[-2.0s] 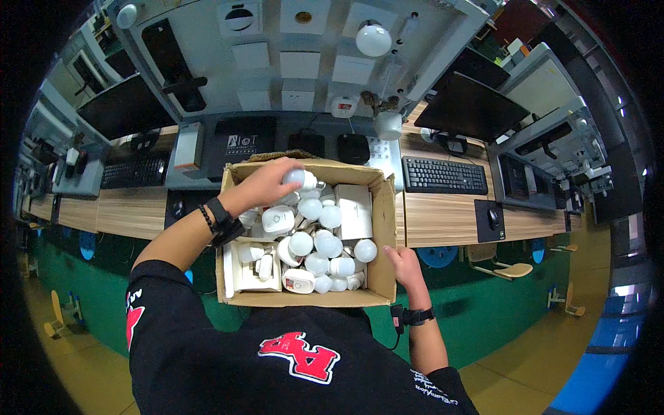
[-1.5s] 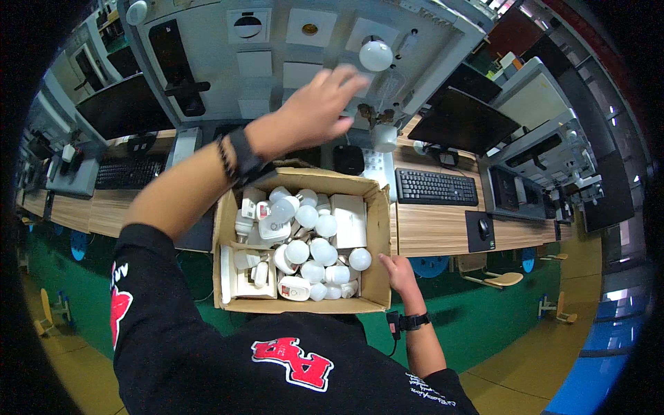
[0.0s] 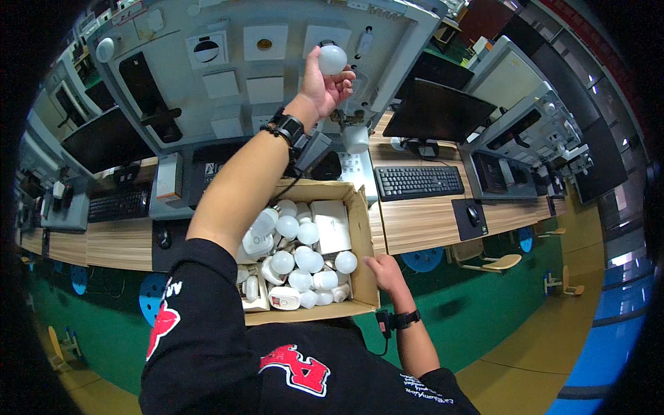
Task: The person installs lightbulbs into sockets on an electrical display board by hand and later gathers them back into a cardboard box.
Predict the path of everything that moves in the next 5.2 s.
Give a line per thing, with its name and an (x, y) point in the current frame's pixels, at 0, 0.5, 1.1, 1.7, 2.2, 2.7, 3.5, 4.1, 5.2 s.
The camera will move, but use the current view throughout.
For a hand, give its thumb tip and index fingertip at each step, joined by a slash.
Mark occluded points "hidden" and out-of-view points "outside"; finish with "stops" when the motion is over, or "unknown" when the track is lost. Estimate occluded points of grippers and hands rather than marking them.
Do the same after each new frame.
white light bulb: (331, 59) (329, 60) (327, 61) (332, 68) (330, 63) (327, 65) (326, 67) (325, 69) (279, 250)
left hand: (316, 48)/(349, 67) (344, 58)/(335, 54) (318, 70)/(318, 56) (345, 50)/(334, 54) (323, 43)/(339, 55) (337, 47)/(321, 57) (346, 61)/(333, 60) (316, 58)/(340, 63) (300, 195)/(304, 181)

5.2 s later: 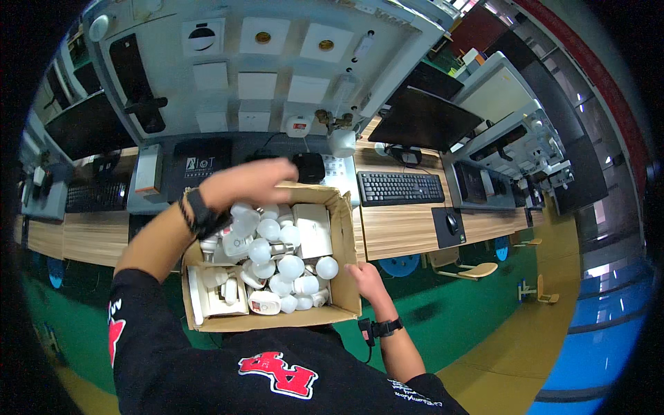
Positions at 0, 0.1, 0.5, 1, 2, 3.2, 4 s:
cardboard box of bulbs: (273, 258) (273, 256) (280, 253) (277, 253) (273, 255) (270, 264) (402, 316)
white sensor with red label: (299, 126) (300, 125) (302, 125) (304, 125) (277, 220) (348, 243) (348, 243)
left hand: (286, 195)/(290, 180) (300, 152)/(306, 134) (303, 127)/(313, 117) (300, 127)/(308, 118) (279, 221)/(288, 207) (203, 229)/(214, 231) unknown
right hand: (345, 265)/(354, 276) (347, 265)/(355, 276) (346, 264)/(353, 275) (344, 266)/(354, 275) (346, 264)/(354, 274) (340, 273)/(330, 270) (420, 354)/(412, 346)

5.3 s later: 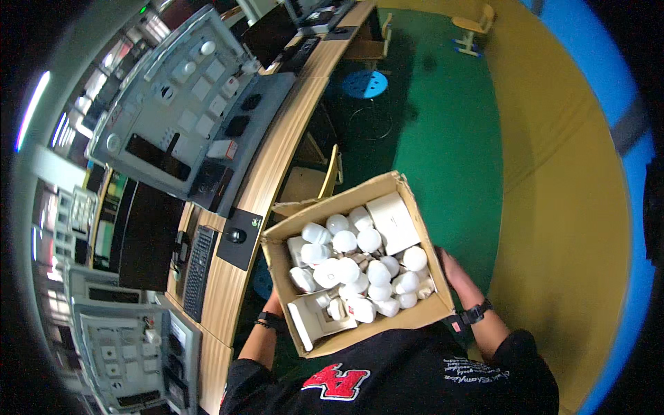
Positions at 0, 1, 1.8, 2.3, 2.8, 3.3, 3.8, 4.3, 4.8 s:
cardboard box of bulbs: (357, 266) (316, 145) (304, 112) (293, 90) (289, 82) (291, 80) stops
right hand: (437, 247)/(429, 247) (358, 100)/(357, 110) (329, 76)/(330, 87) (320, 73)/(316, 77) (315, 70)/(313, 74) stops

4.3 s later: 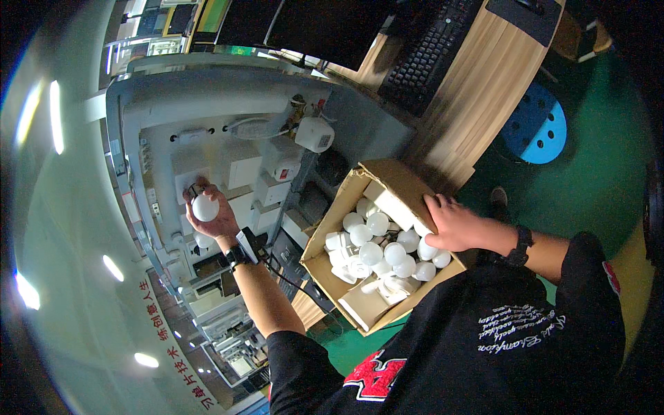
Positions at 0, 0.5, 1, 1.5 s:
left hand: (184, 203)/(188, 186) (201, 186)/(204, 179) (214, 185)/(208, 190) (204, 183)/(197, 182)

